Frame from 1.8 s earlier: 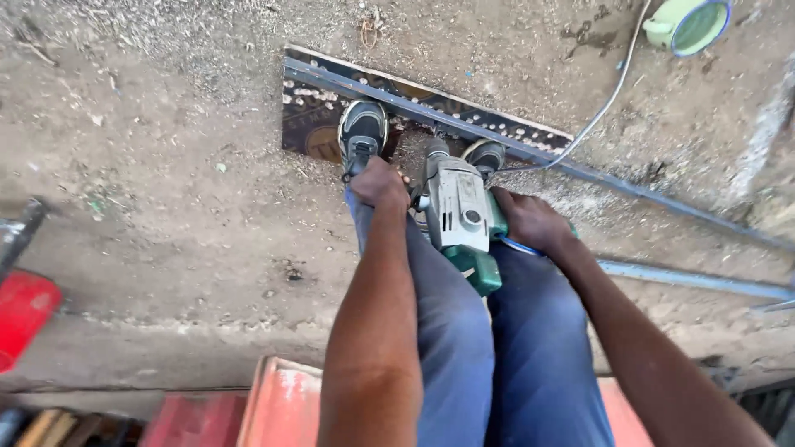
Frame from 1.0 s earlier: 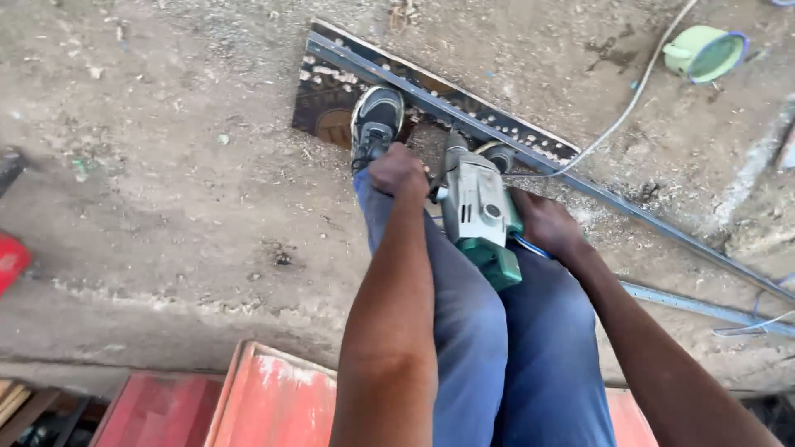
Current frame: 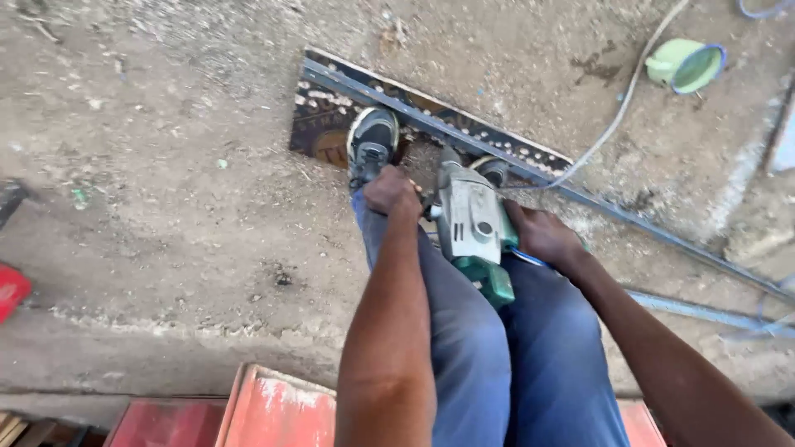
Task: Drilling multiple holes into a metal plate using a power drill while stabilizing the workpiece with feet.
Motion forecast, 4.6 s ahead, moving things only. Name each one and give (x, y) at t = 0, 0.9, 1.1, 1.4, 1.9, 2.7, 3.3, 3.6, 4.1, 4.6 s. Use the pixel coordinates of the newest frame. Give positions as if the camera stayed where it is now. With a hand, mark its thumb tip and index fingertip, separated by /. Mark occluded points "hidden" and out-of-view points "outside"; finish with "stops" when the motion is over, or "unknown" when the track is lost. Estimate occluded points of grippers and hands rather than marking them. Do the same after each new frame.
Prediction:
grey and green power drill: (473, 223) (487, 217) (485, 224) (480, 220) (471, 226) (480, 224) (469, 219) (472, 235) (482, 280) (635, 248)
left hand: (405, 198)/(395, 200) (405, 177)/(405, 180) (409, 179)/(408, 181) (415, 176)/(412, 178) (410, 182)/(404, 182) (425, 202)/(407, 186) (416, 201)/(398, 185) (394, 185)/(396, 186) (426, 203)/(429, 214) (678, 151)/(667, 150)
right hand: (507, 239)/(507, 205) (511, 246)/(512, 207) (513, 246)/(511, 207) (518, 243)/(516, 207) (517, 248)/(510, 208) (519, 245)/(515, 210) (519, 239)/(514, 204) (514, 242)/(508, 212) (513, 300)/(513, 251) (614, 268)/(642, 243)

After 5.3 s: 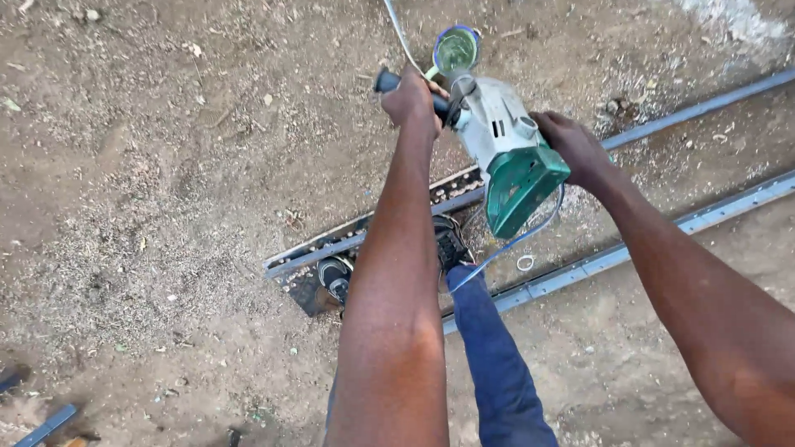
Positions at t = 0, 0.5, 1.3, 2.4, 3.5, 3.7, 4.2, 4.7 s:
grey and green power drill: (499, 139) (505, 160) (415, 352) (354, 321) (358, 311) (360, 311) (363, 319) (388, 306)
left hand: (414, 73)/(419, 79) (414, 102)/(407, 108) (326, 341)/(333, 349) (284, 321)/(293, 322) (309, 319)/(327, 316) (314, 315)/(329, 313) (323, 320)/(328, 319) (351, 305)/(360, 305)
right hand: (525, 151)/(524, 120) (549, 170)/(532, 135) (462, 333)/(421, 309) (397, 303)/(365, 286) (371, 308)/(345, 282) (364, 307)/(343, 282) (376, 321)/(354, 291) (384, 309)/(360, 286)

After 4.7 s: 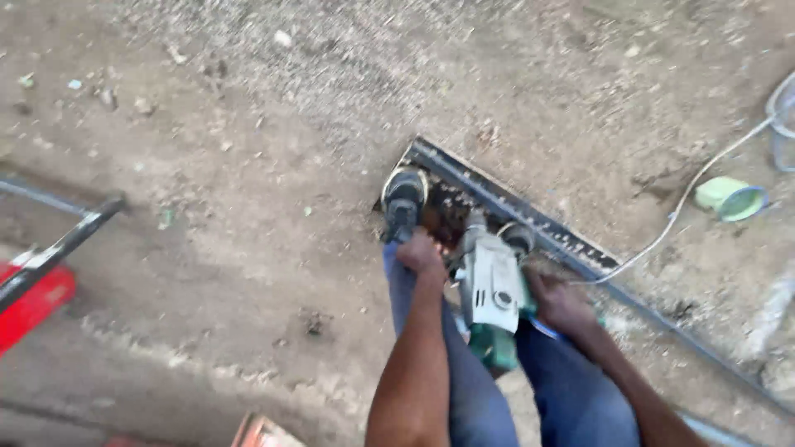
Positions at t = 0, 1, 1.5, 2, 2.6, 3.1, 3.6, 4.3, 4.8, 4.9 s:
grey and green power drill: (492, 288) (497, 273) (485, 273) (484, 277) (491, 275) (493, 274) (499, 268) (491, 270) (489, 266) (499, 273)
left hand: (414, 239)/(422, 247) (429, 241)/(429, 255) (414, 239)/(421, 244) (408, 235)/(420, 242) (421, 242)/(406, 238) (428, 236)/(423, 236) (423, 235)/(428, 238) (415, 233)/(418, 235) stops
right hand: (533, 303)/(523, 266) (530, 294)/(529, 256) (524, 295)/(525, 260) (523, 291)/(522, 258) (521, 290)/(524, 259) (531, 293)/(528, 263) stops

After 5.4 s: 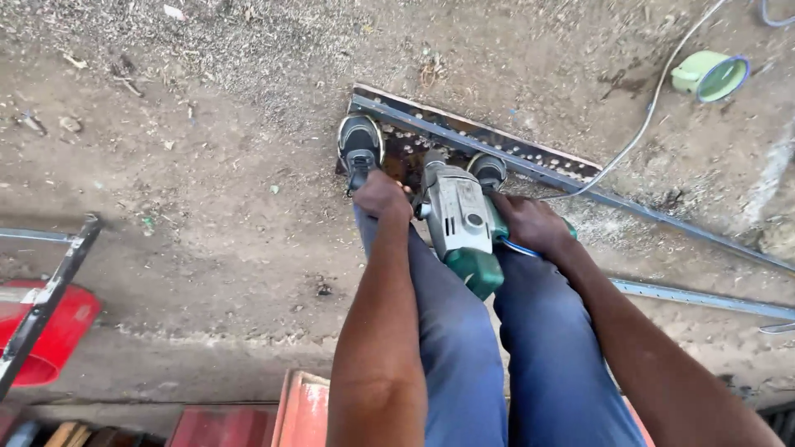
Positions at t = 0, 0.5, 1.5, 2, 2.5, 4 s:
grey and green power drill: (462, 219) (466, 218) (464, 213) (453, 234) (478, 256) (466, 227)
left hand: (387, 196)/(386, 197) (392, 199)/(375, 189) (397, 203)/(385, 201) (373, 177)/(371, 182) (395, 214)/(397, 218) (383, 186)/(383, 190)
right hand: (501, 237)/(498, 200) (498, 240)/(495, 200) (506, 229)/(494, 198) (494, 244)/(489, 209) (521, 277)/(511, 239) (510, 238)/(488, 195)

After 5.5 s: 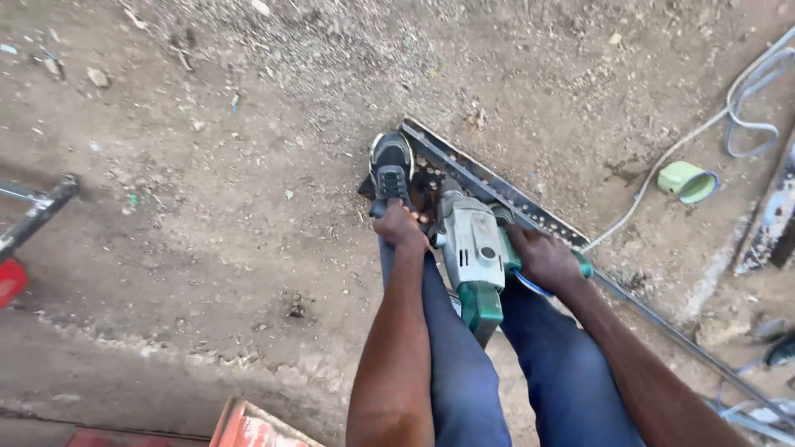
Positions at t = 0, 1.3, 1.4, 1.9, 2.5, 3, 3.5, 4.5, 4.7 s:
grey and green power drill: (475, 250) (480, 242) (469, 246) (468, 246) (471, 240) (474, 240) (472, 238) (462, 243) (454, 246)
left hand: (395, 205)/(387, 208) (395, 201)/(395, 205) (393, 196)/(394, 201) (388, 194)/(387, 198) (384, 195)/(383, 201) (393, 199)/(391, 198) (391, 195)/(389, 200) stops
right hand: (508, 263)/(508, 227) (518, 250)/(510, 217) (508, 253)/(503, 223) (510, 257)/(508, 225) (505, 263)/(502, 227) (511, 255)/(510, 222) (509, 255)/(507, 227) (503, 259)/(499, 226) (497, 265)/(498, 227)

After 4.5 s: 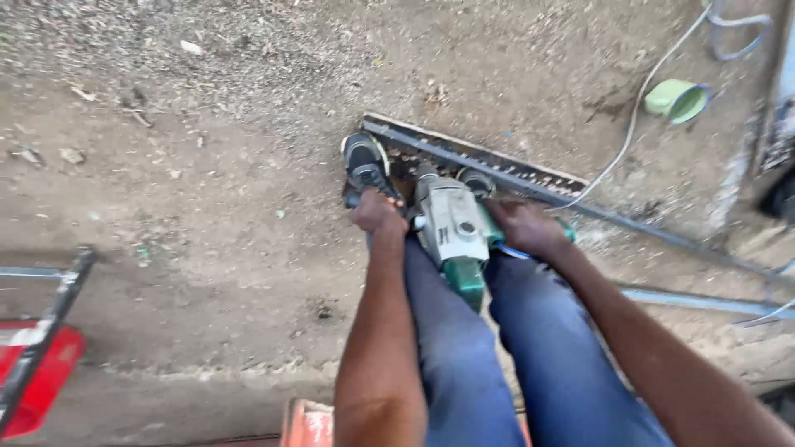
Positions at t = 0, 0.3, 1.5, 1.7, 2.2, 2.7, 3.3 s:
left hand: (368, 192)/(368, 197) (371, 193)/(371, 195) (377, 202)/(383, 205) (373, 198)/(376, 199) (369, 201)/(371, 200) (368, 198)/(374, 195) (377, 201)/(381, 206)

